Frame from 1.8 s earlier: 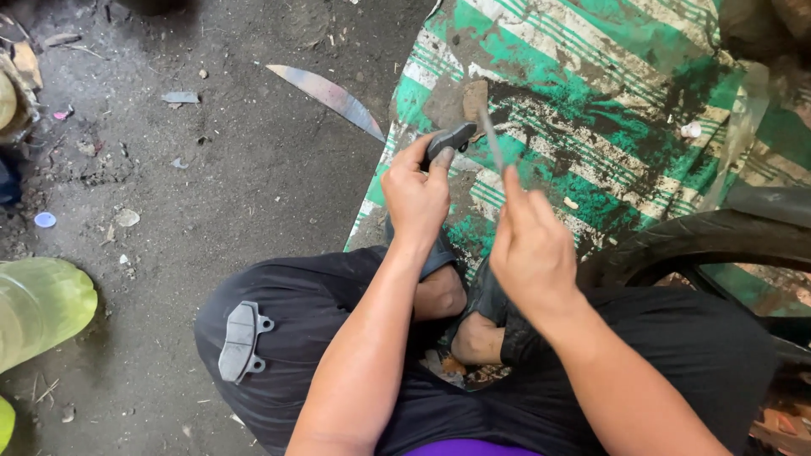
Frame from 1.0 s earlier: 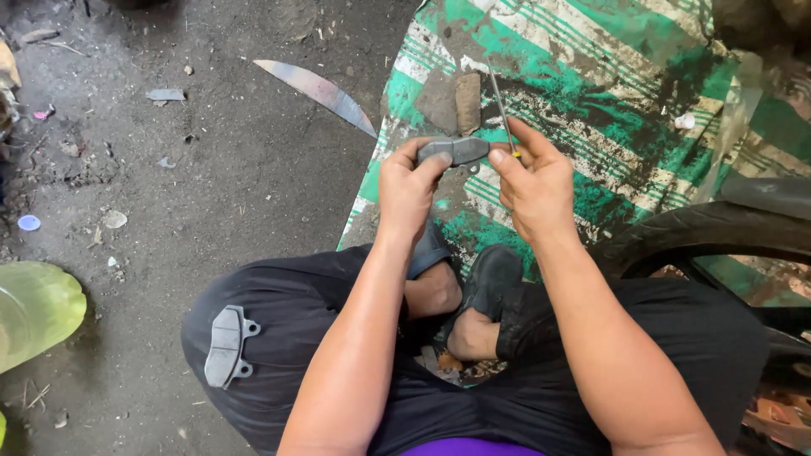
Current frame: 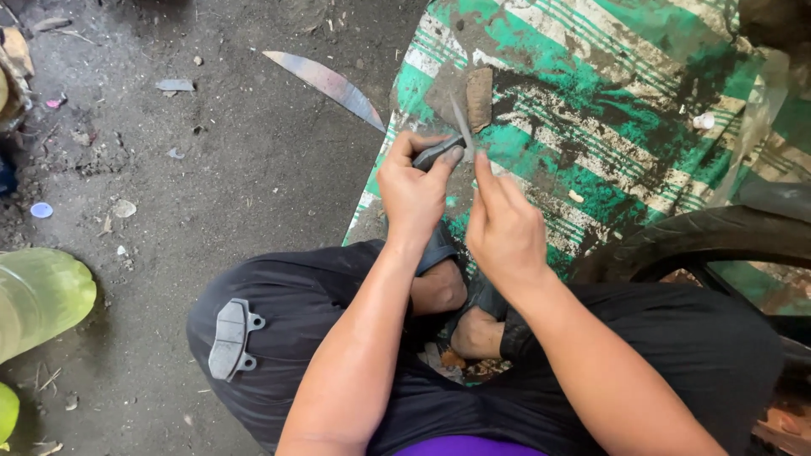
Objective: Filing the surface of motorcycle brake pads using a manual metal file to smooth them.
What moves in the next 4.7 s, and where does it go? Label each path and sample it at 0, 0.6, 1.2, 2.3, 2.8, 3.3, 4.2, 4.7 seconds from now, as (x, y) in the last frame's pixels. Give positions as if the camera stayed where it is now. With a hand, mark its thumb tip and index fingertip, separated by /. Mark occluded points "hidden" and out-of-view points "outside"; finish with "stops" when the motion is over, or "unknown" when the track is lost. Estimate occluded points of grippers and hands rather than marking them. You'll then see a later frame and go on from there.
metal hand file: (468, 136) (469, 124) (490, 129) (496, 129) (459, 158) (466, 159) (497, 130) (473, 132)
left hand: (457, 154)/(442, 149) (456, 152)/(439, 150) (449, 145)/(433, 144) stops
right hand: (486, 190)/(479, 154) (490, 172)/(482, 142) (504, 174)/(501, 141) (509, 186)/(507, 144) (483, 218)/(473, 176) (492, 220)/(479, 177) (510, 173)/(506, 142) (485, 174)/(481, 146)

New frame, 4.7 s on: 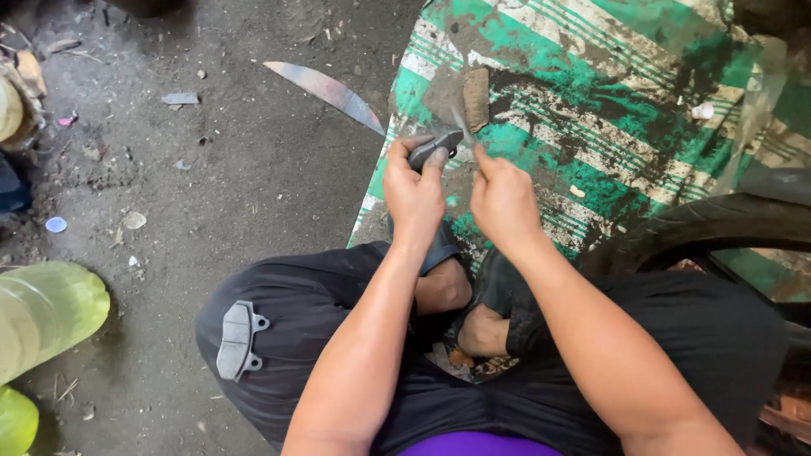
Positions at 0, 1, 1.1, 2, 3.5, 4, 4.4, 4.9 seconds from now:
dark gray brake pad: (436, 148) (428, 149) (433, 148) (443, 148) (452, 155) (444, 150) stops
metal hand file: (466, 134) (466, 161) (454, 153) (495, 125) (459, 128) (468, 159) (459, 169) (454, 164)
left hand: (438, 151)/(427, 141) (428, 149)/(422, 140) (438, 152)/(427, 143) (451, 153)/(440, 140) (445, 155)/(448, 137) (443, 152)/(443, 134) stops
right hand: (480, 176)/(475, 148) (485, 220)/(477, 178) (471, 214)/(464, 170) (508, 176)/(504, 139) (483, 179)/(472, 145) (495, 209)/(482, 176) (486, 216)/(469, 181) (477, 212)/(465, 178)

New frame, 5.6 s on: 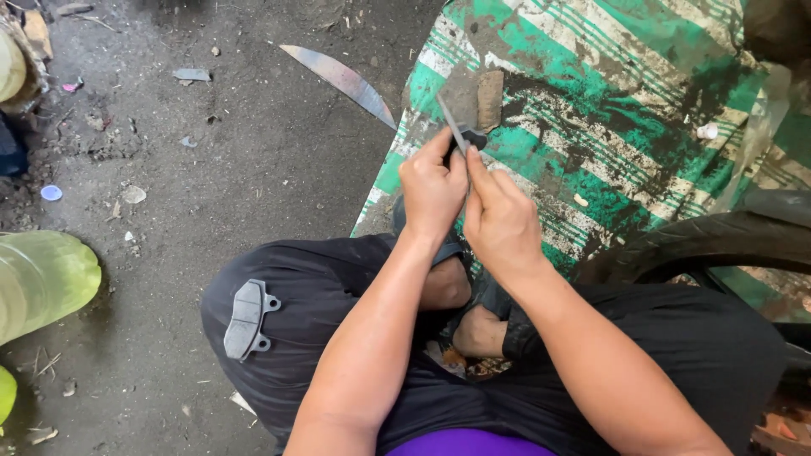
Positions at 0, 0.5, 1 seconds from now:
metal hand file: (457, 134) (481, 121) (484, 122)
right hand: (477, 185)/(467, 149) (504, 160)/(493, 136) (506, 167)/(493, 138)

